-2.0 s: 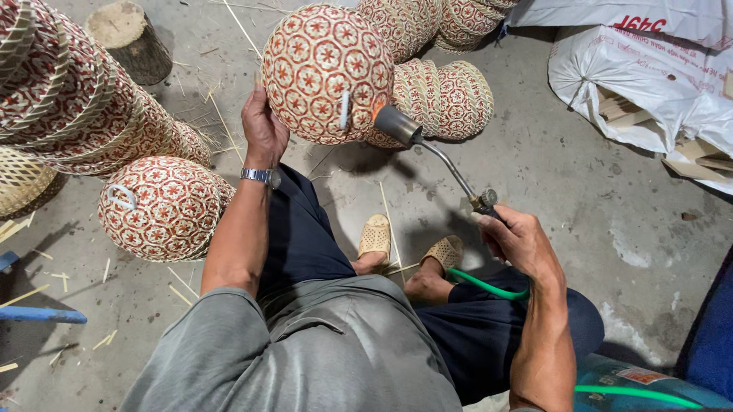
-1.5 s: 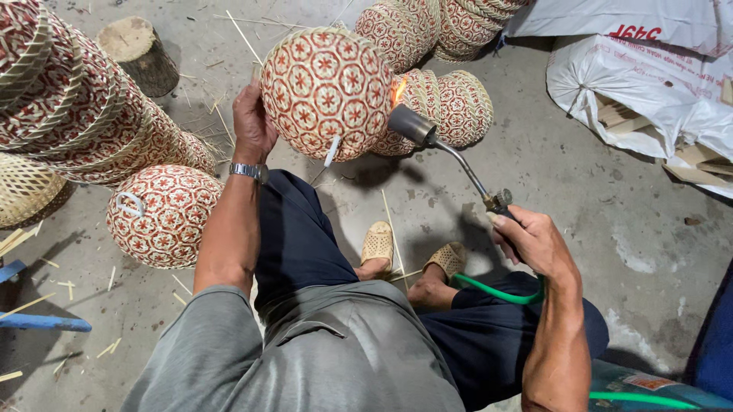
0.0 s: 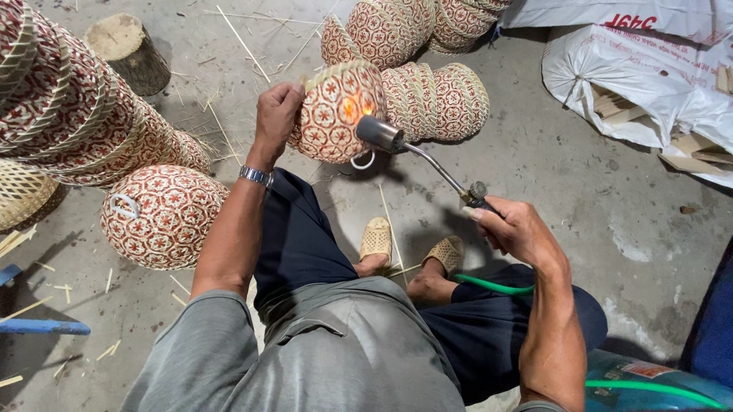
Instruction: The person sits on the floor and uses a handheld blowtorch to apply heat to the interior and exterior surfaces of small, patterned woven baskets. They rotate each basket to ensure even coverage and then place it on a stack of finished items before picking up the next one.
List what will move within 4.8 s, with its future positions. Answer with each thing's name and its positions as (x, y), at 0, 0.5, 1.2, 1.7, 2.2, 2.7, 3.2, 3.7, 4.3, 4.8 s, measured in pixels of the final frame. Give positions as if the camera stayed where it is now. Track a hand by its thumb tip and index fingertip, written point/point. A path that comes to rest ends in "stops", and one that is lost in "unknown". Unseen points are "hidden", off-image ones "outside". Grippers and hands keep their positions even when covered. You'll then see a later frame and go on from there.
gas blowtorch: (447, 176) (445, 173) (436, 168) (434, 181) (462, 164) (487, 159) (484, 153) (472, 121) (505, 119) (500, 123)
woven dome basket with white loop: (338, 111) (341, 109) (341, 110) (334, 99) (332, 90) (339, 92) (337, 89) (372, 103) (398, 124) (418, 153)
left hand: (300, 86)/(303, 104) (301, 102)/(312, 103) (308, 117)/(317, 114) (290, 114)/(301, 100) (277, 108)/(285, 92) (269, 78)/(285, 77) (346, 138)/(341, 134) (360, 175)/(370, 162) (360, 183)/(370, 175) (407, 224)/(408, 194)
right hand: (474, 209)/(486, 231) (467, 205)/(480, 225) (454, 206)/(466, 218) (460, 217)/(466, 224) (483, 204)/(488, 227) (506, 199)/(507, 222) (506, 189)/(513, 213) (485, 156)/(495, 180) (486, 162)/(490, 182) (468, 164)/(479, 176)

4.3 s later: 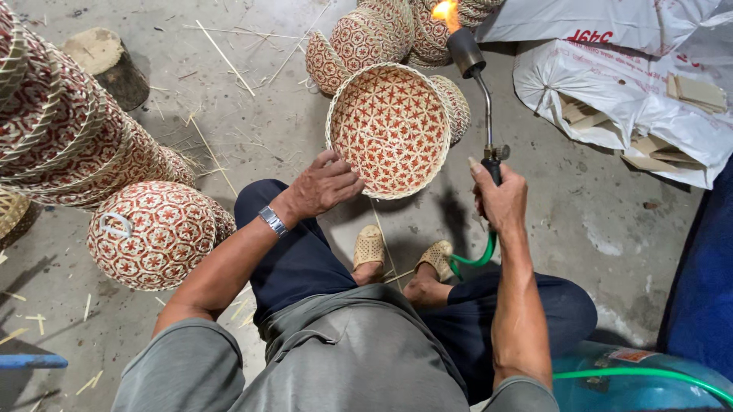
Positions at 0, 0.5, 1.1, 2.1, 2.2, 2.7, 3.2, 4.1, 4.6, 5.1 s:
gas blowtorch: (489, 124) (484, 127) (468, 135) (450, 148) (447, 150) (442, 158) (428, 179) (417, 179) (408, 176) (430, 169)
woven dome basket with white loop: (388, 130) (409, 158) (384, 164) (357, 120) (355, 118) (343, 104) (340, 98) (374, 112) (390, 120) (388, 125)
left hand: (354, 188)/(363, 180) (401, 226)/(401, 197) (337, 156)/(342, 158) (320, 146)/(312, 126) (319, 146)/(311, 126) (314, 141)/(312, 132) (318, 140)/(314, 131) (338, 154)/(339, 146) (346, 160)/(355, 154) (348, 164)/(341, 148)
right hand: (473, 164)/(478, 183) (456, 167)/(467, 178) (467, 176)/(473, 189) (456, 188)/(471, 194) (453, 189)/(469, 195) (452, 199)/(467, 204) (449, 216)/(460, 215) (434, 211)/(446, 214) (431, 210)/(440, 223) (436, 207)/(450, 210)

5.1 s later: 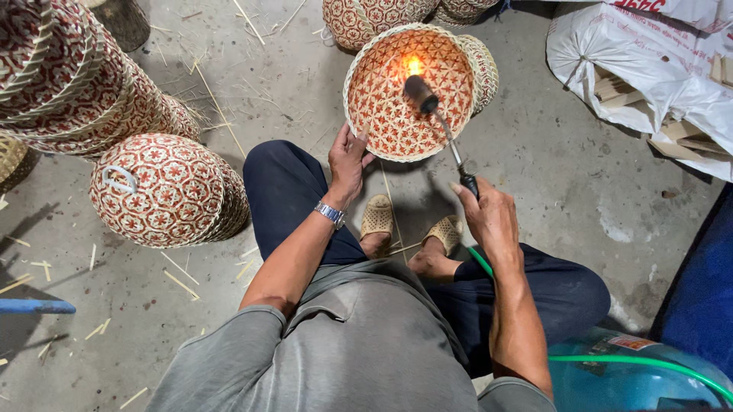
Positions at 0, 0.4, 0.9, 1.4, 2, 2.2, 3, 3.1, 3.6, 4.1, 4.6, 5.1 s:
gas blowtorch: (452, 144) (432, 159) (431, 137) (448, 163) (464, 137) (454, 164) (478, 142) (471, 147) (450, 157) (517, 121) (455, 137) (507, 110)
woven dome basket with white loop: (409, 93) (405, 93) (402, 95) (393, 97) (403, 101) (403, 105) (376, 104) (370, 102) (366, 85) (366, 42) (362, 58) (275, 56)
left hand: (363, 132)/(356, 114) (361, 131)/(351, 113) (359, 128)/(351, 113) (351, 125)/(336, 108) (348, 119)/(341, 98) (348, 114)/(340, 94) (342, 137)/(317, 109) (342, 137)/(327, 111) (353, 142)/(334, 118) (331, 119)/(323, 99) (317, 85)/(313, 97) (187, 128)/(219, 133)
right hand: (455, 186)/(469, 190) (445, 196)/(457, 199) (445, 179)/(455, 181) (457, 200)/(471, 203) (475, 176)/(490, 177) (472, 193)/(485, 191) (484, 187)/(501, 196) (483, 192)/(499, 197) (472, 200)/(485, 206) (514, 170)/(516, 186) (476, 182)/(484, 199) (507, 162)/(507, 180)

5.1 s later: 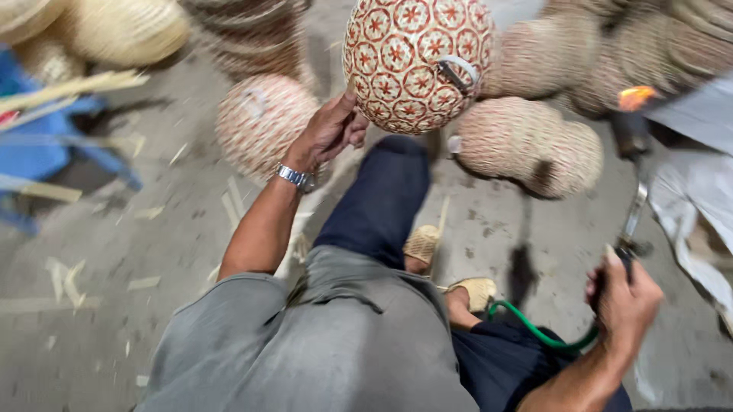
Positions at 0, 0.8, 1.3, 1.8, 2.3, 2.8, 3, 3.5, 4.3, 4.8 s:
gas blowtorch: (636, 206) (574, 188) (583, 188) (604, 182) (670, 185) outside outside (725, 205) (725, 201) (711, 224)
woven dome basket with white loop: (419, 63) (265, 111) (270, 114) (273, 121) (255, 117) stops
woven dome basket with white loop: (570, 159) (570, 159) (570, 159) (570, 159) (570, 159) (570, 159) (570, 159) (568, 140) (507, 191) (542, 183)
left hand: (346, 91)/(363, 107) (222, 158)/(249, 161) (238, 124)/(192, 101) (300, 132)/(252, 70) (328, 105)/(293, 69) (549, 188)/(568, 169) (567, 190)/(589, 180) (578, 173)/(604, 164) (492, 220)/(490, 214) (527, 179)/(528, 179)
right hand: (611, 253)/(601, 270) (561, 233)/(557, 251) (566, 234)/(561, 251) (590, 232)/(583, 248) (639, 225)/(630, 237) (692, 230)/(674, 244) (696, 229)/(678, 241) (688, 231)/(672, 245) (686, 230)/(677, 243) (674, 257)/(663, 268)

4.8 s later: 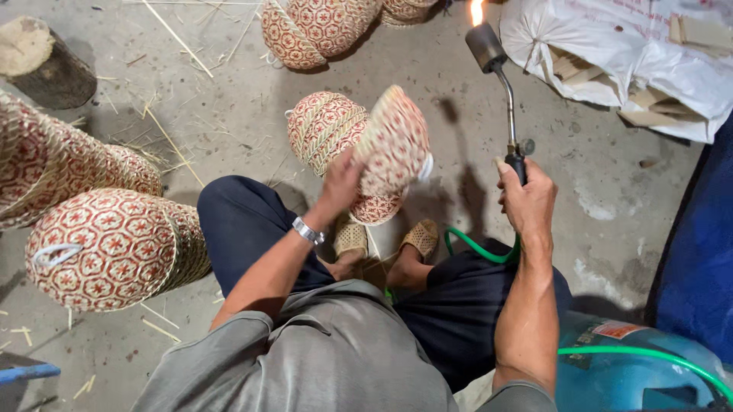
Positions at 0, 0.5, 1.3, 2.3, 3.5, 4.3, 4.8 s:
gas blowtorch: (511, 114) (421, 167) (413, 168) (416, 177) (415, 161) (396, 155) (377, 174)
woven dome basket with white loop: (393, 143) (295, 76) (272, 76) (263, 85) (276, 107) (296, 99) (299, 95)
left hand: (365, 160)/(370, 156) (222, 91)/(243, 91) (173, 90)/(198, 81) (154, 76)/(181, 71) (197, 85)/(209, 113) (244, 118)/(260, 115) (246, 124)/(256, 111)
right hand: (502, 161)/(504, 172) (442, 214)/(452, 224) (434, 215)/(447, 229) (448, 219)/(456, 239) (439, 198)/(452, 216) (420, 191)/(433, 202) (406, 206)/(424, 220)

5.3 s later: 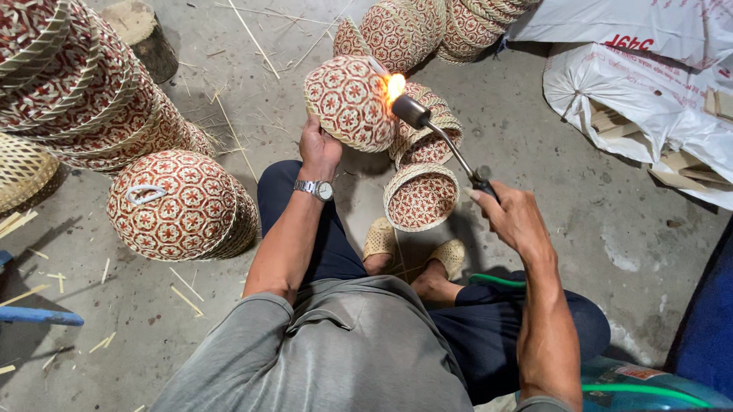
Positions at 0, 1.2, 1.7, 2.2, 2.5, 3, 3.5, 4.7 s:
gas blowtorch: (458, 156) (474, 174) (498, 137) (495, 157) (482, 157) (501, 150) (487, 105) (512, 113)
woven dome basket with white loop: (352, 103) (357, 69) (370, 106) (371, 85) (355, 59) (374, 73) (400, 98) (438, 178)
left hand: (310, 110)/(321, 98) (295, 56)/(303, 55) (338, 81)/(344, 84) (354, 94)/(357, 90) (365, 125)/(365, 127) (368, 152)/(371, 145) (386, 170)/(390, 162) (395, 159)/(402, 159)
right hand: (472, 192)/(482, 202) (505, 213)/(511, 235) (515, 176)/(523, 200) (511, 200)/(519, 221) (503, 195)/(513, 215) (516, 186)/(527, 210) (498, 146)/(508, 166) (499, 165)/(514, 172)

